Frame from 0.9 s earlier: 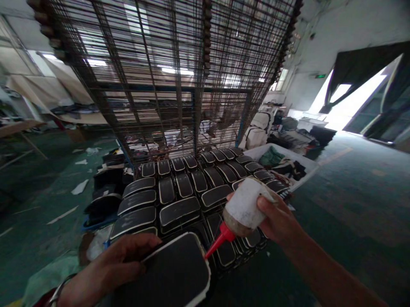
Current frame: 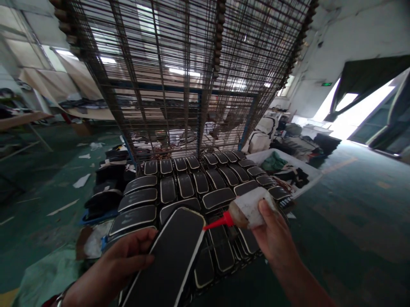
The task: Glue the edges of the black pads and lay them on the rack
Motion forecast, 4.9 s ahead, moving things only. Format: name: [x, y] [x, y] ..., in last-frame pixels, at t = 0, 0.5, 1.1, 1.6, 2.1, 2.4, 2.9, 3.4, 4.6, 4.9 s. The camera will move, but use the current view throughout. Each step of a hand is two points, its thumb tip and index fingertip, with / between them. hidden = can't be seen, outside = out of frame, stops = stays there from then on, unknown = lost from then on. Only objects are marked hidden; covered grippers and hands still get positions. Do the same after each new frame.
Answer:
glue bottle with red nozzle: [249, 210] [241, 234] [226, 270] [221, 280] [243, 245] [238, 254] [234, 254] [225, 239] [222, 245] [209, 251]
black pad with white edging: [168, 260] [161, 273] [145, 292] [139, 272] [154, 248] [155, 245] [153, 245] [141, 231] [191, 229] [174, 250]
left hand: [162, 257]/[168, 241] [158, 259]/[163, 245] [150, 252]/[155, 239] [137, 243]/[134, 236] [130, 250]/[123, 247] [132, 249]/[126, 245] [131, 250]/[120, 249] [129, 247]/[119, 249] unknown
right hand: [262, 199]/[256, 194] [255, 222]/[247, 214] [245, 264]/[235, 237] [241, 275]/[230, 242] [262, 245]/[256, 221] [260, 257]/[252, 229] [253, 257]/[246, 227] [233, 231]/[225, 228] [231, 225]/[219, 224] [212, 228]/[201, 231]

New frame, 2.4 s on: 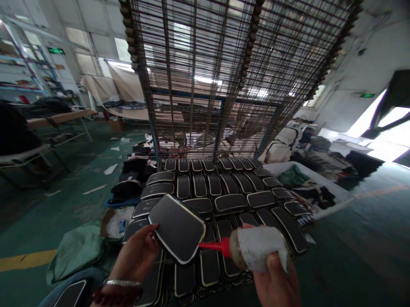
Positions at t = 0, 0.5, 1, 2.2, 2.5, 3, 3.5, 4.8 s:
glue bottle with red nozzle: [253, 248] [249, 246] [240, 235] [236, 239] [225, 241] [272, 203] [271, 209] [251, 242]
black pad with white edging: [177, 228] [176, 227] [166, 214] [209, 220] [194, 233] [191, 238] [191, 238] [183, 247]
right hand: [275, 252]/[268, 229] [268, 250]/[262, 226] [248, 229]/[240, 226] [247, 222]/[234, 221] [230, 221]/[218, 224] [288, 195]/[278, 187] [286, 201]/[276, 192] [270, 241]/[260, 219]

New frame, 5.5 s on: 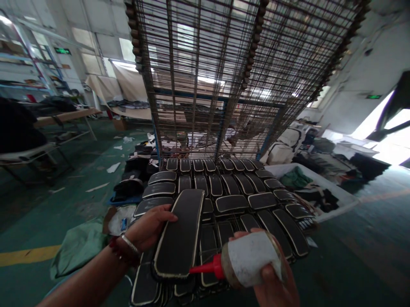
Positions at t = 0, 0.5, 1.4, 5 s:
glue bottle with red nozzle: [248, 259] [240, 210] [247, 238] hidden
black pad with white edging: [180, 233] [196, 244] [199, 237] hidden
left hand: [179, 221]/[185, 210] [191, 238]/[200, 220] [196, 233]/[200, 217] outside
right hand: [269, 268]/[257, 234] [251, 205]/[248, 201] [255, 223]/[249, 224] unknown

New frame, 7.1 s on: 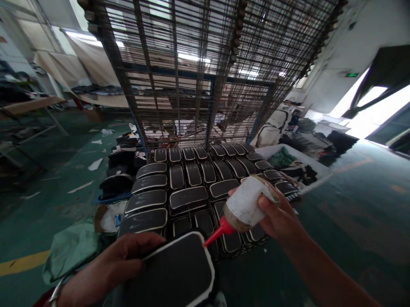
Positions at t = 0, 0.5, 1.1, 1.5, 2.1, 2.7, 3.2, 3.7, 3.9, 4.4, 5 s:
glue bottle with red nozzle: [246, 206] [249, 208] [246, 196] [241, 203] [230, 223] [223, 236] [236, 218] [238, 221] [231, 226] [222, 222] [204, 233]
black pad with white edging: [168, 275] [164, 261] [170, 242] [170, 242] [164, 252] [159, 240] [161, 226] [166, 215] [166, 215] [148, 210] [180, 203]
left hand: [149, 269]/[173, 248] [146, 253]/[164, 231] [161, 246]/[167, 225] [162, 241]/[166, 221] [161, 235]/[163, 218] [153, 222]/[155, 208] [142, 221]/[136, 216] [149, 219]/[141, 217] [149, 219]/[140, 217] [137, 221]/[126, 222] [186, 213]/[184, 217]
right hand: [260, 197]/[249, 181] [266, 199]/[253, 183] [258, 186]/[252, 183] [254, 193]/[248, 187] [243, 213]/[236, 202] [237, 227]/[228, 210] [251, 216]/[245, 198] [255, 222]/[247, 201] [251, 225]/[246, 202] [235, 210]/[227, 205] [213, 221]/[205, 215]

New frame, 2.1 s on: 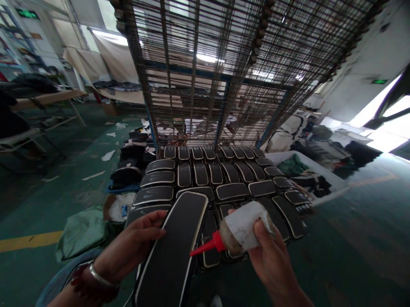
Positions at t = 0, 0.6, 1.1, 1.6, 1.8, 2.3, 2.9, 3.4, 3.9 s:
glue bottle with red nozzle: [242, 229] [234, 242] [248, 225] [249, 228] [242, 232] [231, 226] [212, 236] [229, 235] [242, 211]
black pad with white edging: [173, 250] [168, 237] [169, 223] [175, 212] [175, 212] [158, 205] [190, 203] [187, 239] [169, 245]
left hand: [170, 232]/[173, 216] [163, 218]/[165, 204] [152, 215]/[147, 210] [158, 215]/[151, 211] [158, 215]/[150, 212] [147, 215]/[138, 215] [194, 212]/[192, 217] [157, 226]/[168, 227] [168, 246]/[185, 228]
right hand: [257, 220]/[249, 208] [251, 235]/[241, 216] [265, 225]/[258, 205] [269, 232]/[260, 208] [264, 234]/[257, 209] [246, 216]/[237, 210] [222, 224]/[214, 218] [231, 212]/[220, 210] [252, 196]/[239, 192]

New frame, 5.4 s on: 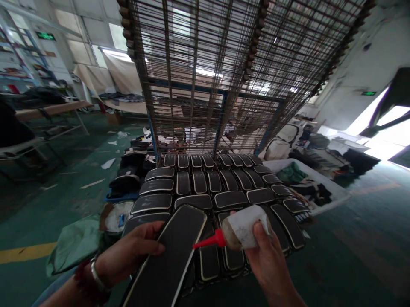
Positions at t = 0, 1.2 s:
glue bottle with red nozzle: [243, 229] [232, 270]
black pad with white edging: [167, 258] [154, 254]
left hand: [168, 250]/[182, 231] [155, 229]/[160, 218]
right hand: [257, 221]/[250, 211] [254, 279]/[242, 236]

